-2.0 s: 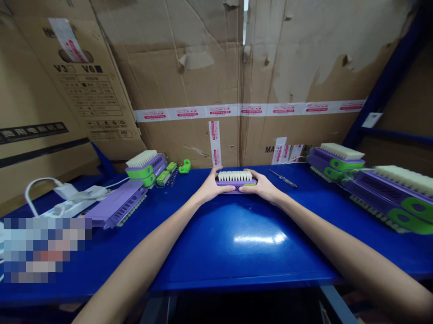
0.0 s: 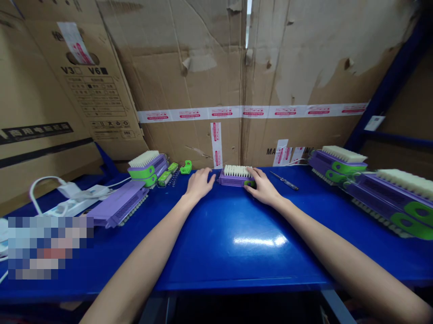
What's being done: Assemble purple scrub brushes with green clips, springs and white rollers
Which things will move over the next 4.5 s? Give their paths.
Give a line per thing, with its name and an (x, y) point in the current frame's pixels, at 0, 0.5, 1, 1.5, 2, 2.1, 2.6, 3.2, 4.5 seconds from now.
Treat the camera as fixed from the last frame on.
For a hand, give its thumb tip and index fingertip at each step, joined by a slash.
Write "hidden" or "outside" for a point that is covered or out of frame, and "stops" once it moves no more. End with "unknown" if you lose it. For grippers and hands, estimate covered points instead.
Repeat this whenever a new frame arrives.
flat green clip: (164, 176) hidden hidden hidden (208, 174) (207, 174) (203, 172) stops
white roller in clear housing: (166, 180) hidden hidden hidden (208, 178) (207, 178) (205, 175) stops
left hand: (214, 175)/(212, 172) (178, 174)/(176, 171) (171, 175)/(171, 170) (184, 170)/(186, 163) (204, 177)/(211, 173) (203, 176)/(209, 173) (201, 176)/(204, 175) (200, 176)/(200, 170) (201, 175)/(200, 176)

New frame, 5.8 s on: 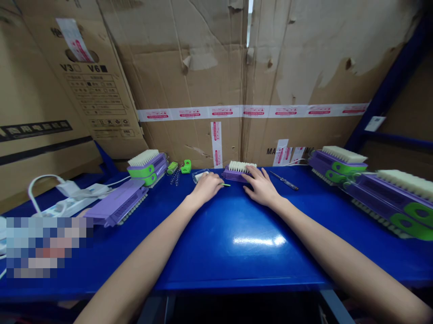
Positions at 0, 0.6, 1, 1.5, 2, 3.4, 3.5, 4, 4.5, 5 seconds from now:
metal coil spring: (172, 179) hidden hidden hidden hidden (242, 187) (242, 187) (254, 174) (255, 173) (258, 173)
left hand: (224, 185)/(224, 185) (189, 171)/(185, 171) (175, 179)/(171, 172) (175, 163)/(173, 161) (221, 168)/(219, 167) (232, 185)/(237, 185) (233, 184)/(237, 185) (241, 193)/(238, 187) (242, 193)/(240, 190) (239, 190)/(238, 186)

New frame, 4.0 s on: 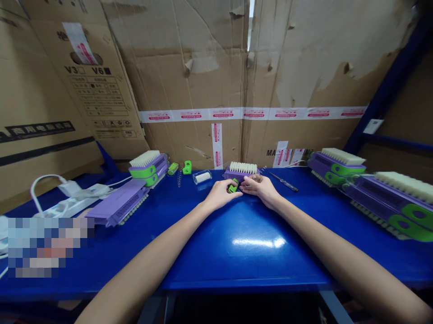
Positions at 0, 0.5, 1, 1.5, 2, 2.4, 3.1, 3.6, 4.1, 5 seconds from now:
left hand: (242, 194)/(239, 188) (242, 194)/(240, 191) (240, 190)/(239, 187) (240, 193)/(239, 187) (235, 185)/(237, 181) (233, 184)/(237, 176) (234, 186)/(235, 177) (234, 185)/(234, 178) stops
right hand: (243, 177)/(246, 180) (245, 174)/(246, 179) (240, 182)/(241, 183) (241, 183)/(243, 182) (240, 182)/(243, 181) (238, 186)/(238, 181) stops

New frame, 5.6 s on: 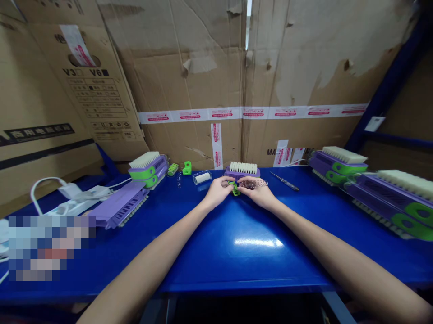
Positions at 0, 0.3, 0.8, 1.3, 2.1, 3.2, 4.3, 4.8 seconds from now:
metal coil spring: (252, 184) (254, 182) (253, 181) (241, 182) (247, 186) (246, 187) (249, 181) (241, 179)

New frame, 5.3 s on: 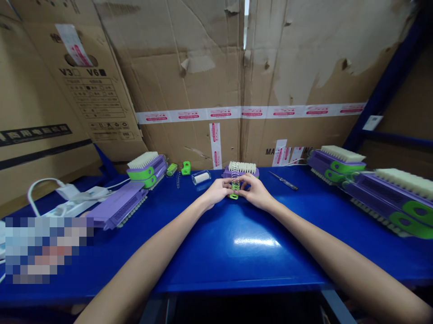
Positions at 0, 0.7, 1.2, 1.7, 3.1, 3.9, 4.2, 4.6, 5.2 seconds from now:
metal coil spring: (235, 179) (234, 183) (245, 185) (251, 183) (245, 181) (243, 191) (238, 186) (238, 181) (238, 177)

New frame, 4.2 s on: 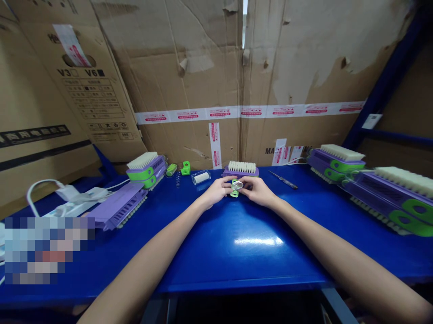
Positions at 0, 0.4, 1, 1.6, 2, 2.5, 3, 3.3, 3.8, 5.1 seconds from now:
metal coil spring: (237, 185) (238, 181) (238, 176) (248, 171) (249, 170) (254, 179) (252, 181) (251, 181) (254, 179) (222, 175)
left hand: (237, 191)/(239, 178) (237, 188)/(238, 177) (236, 190)/(239, 179) (244, 200)/(240, 181) (244, 197)/(239, 181) (242, 195)/(236, 178) (237, 192)/(233, 179) (236, 192)/(233, 178) (239, 194)/(233, 178) (212, 184)/(208, 176)
right hand: (237, 189)/(235, 187) (239, 186)/(237, 183) (237, 188)/(237, 180) (239, 187)/(238, 181) (240, 187)/(236, 178) (238, 188)/(238, 182) (235, 185)/(238, 181) (234, 184)/(238, 181) (234, 184)/(239, 181) (255, 175)/(256, 166)

